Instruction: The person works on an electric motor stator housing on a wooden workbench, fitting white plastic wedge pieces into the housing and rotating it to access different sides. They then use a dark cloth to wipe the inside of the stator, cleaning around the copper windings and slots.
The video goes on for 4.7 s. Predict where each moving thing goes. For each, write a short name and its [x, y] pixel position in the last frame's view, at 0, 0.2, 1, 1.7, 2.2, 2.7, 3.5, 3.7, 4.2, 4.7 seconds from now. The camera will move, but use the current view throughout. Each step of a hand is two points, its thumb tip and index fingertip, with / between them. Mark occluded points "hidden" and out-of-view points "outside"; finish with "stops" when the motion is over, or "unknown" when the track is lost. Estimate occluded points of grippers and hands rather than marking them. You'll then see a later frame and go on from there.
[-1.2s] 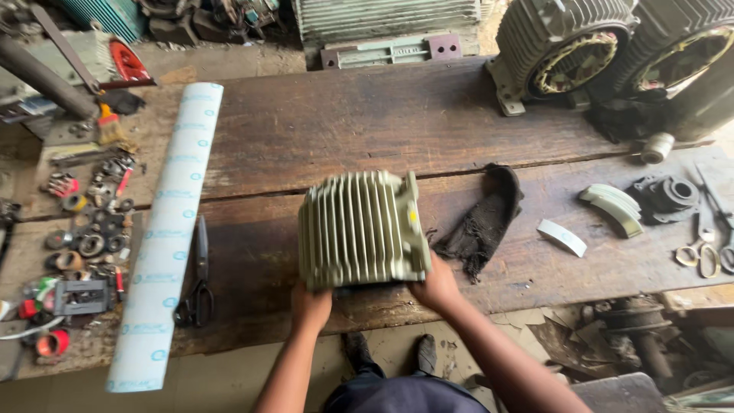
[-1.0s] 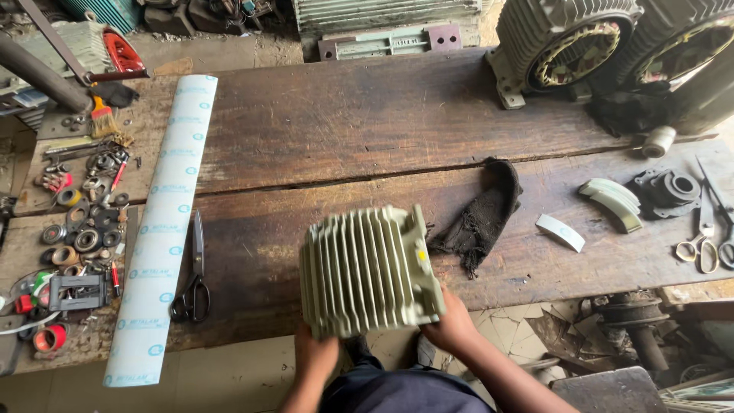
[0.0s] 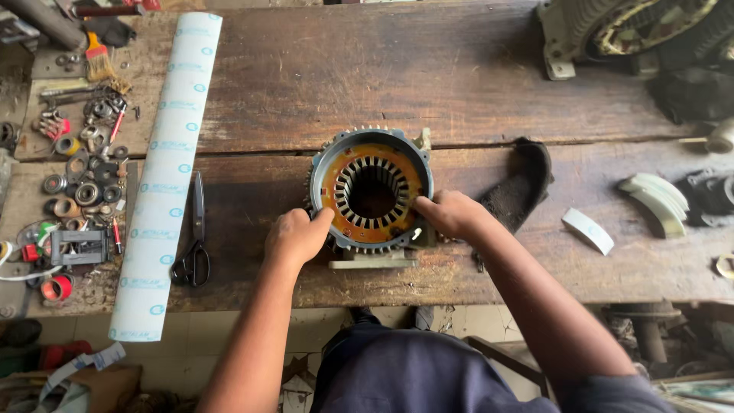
finned motor stator housing: [372, 195] [372, 197] [372, 197] [384, 198] [387, 199] [388, 202] stops
dark cloth: [516, 193] [516, 193] [463, 261] [390, 249] [392, 250] [410, 237] [403, 249] [340, 227] [333, 231] [343, 222]
left hand: [329, 212]/[308, 234] [323, 221]/[299, 241] [331, 223]/[312, 196] [322, 210]/[334, 186] [316, 213]/[339, 187] [317, 212]/[340, 184] [306, 206]/[323, 170] [300, 195]/[320, 173] [306, 197]/[316, 177] [311, 199]/[319, 178]
right hand: [415, 201]/[425, 225] [434, 203]/[440, 210] [476, 231]/[478, 205] [349, 269]/[354, 234] [358, 285]/[357, 250] [386, 274]/[378, 253] [362, 253]/[348, 238] [337, 220]/[332, 200] [336, 213]/[330, 197] [346, 191]/[347, 176]

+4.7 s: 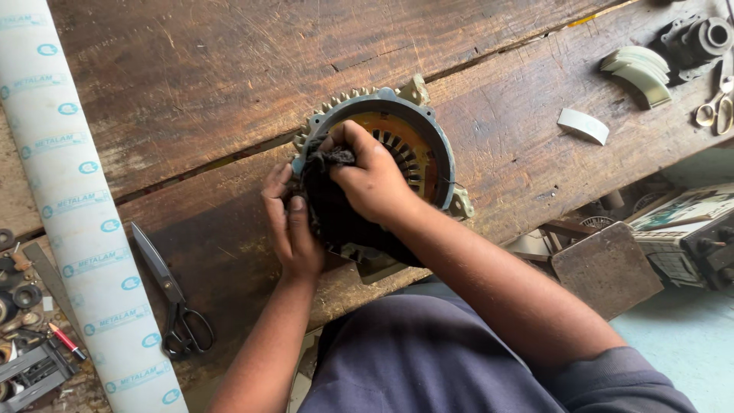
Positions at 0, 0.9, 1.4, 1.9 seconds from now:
dark cloth: [342, 212] [482, 31] [316, 117] [303, 115]
left hand: [295, 201]/[290, 170] [305, 190]/[294, 159] [350, 207]/[289, 191] [334, 197]/[283, 187]
right hand: [330, 175]/[325, 157] [457, 61]/[468, 4] [383, 139]/[337, 145] [334, 143]/[325, 135]

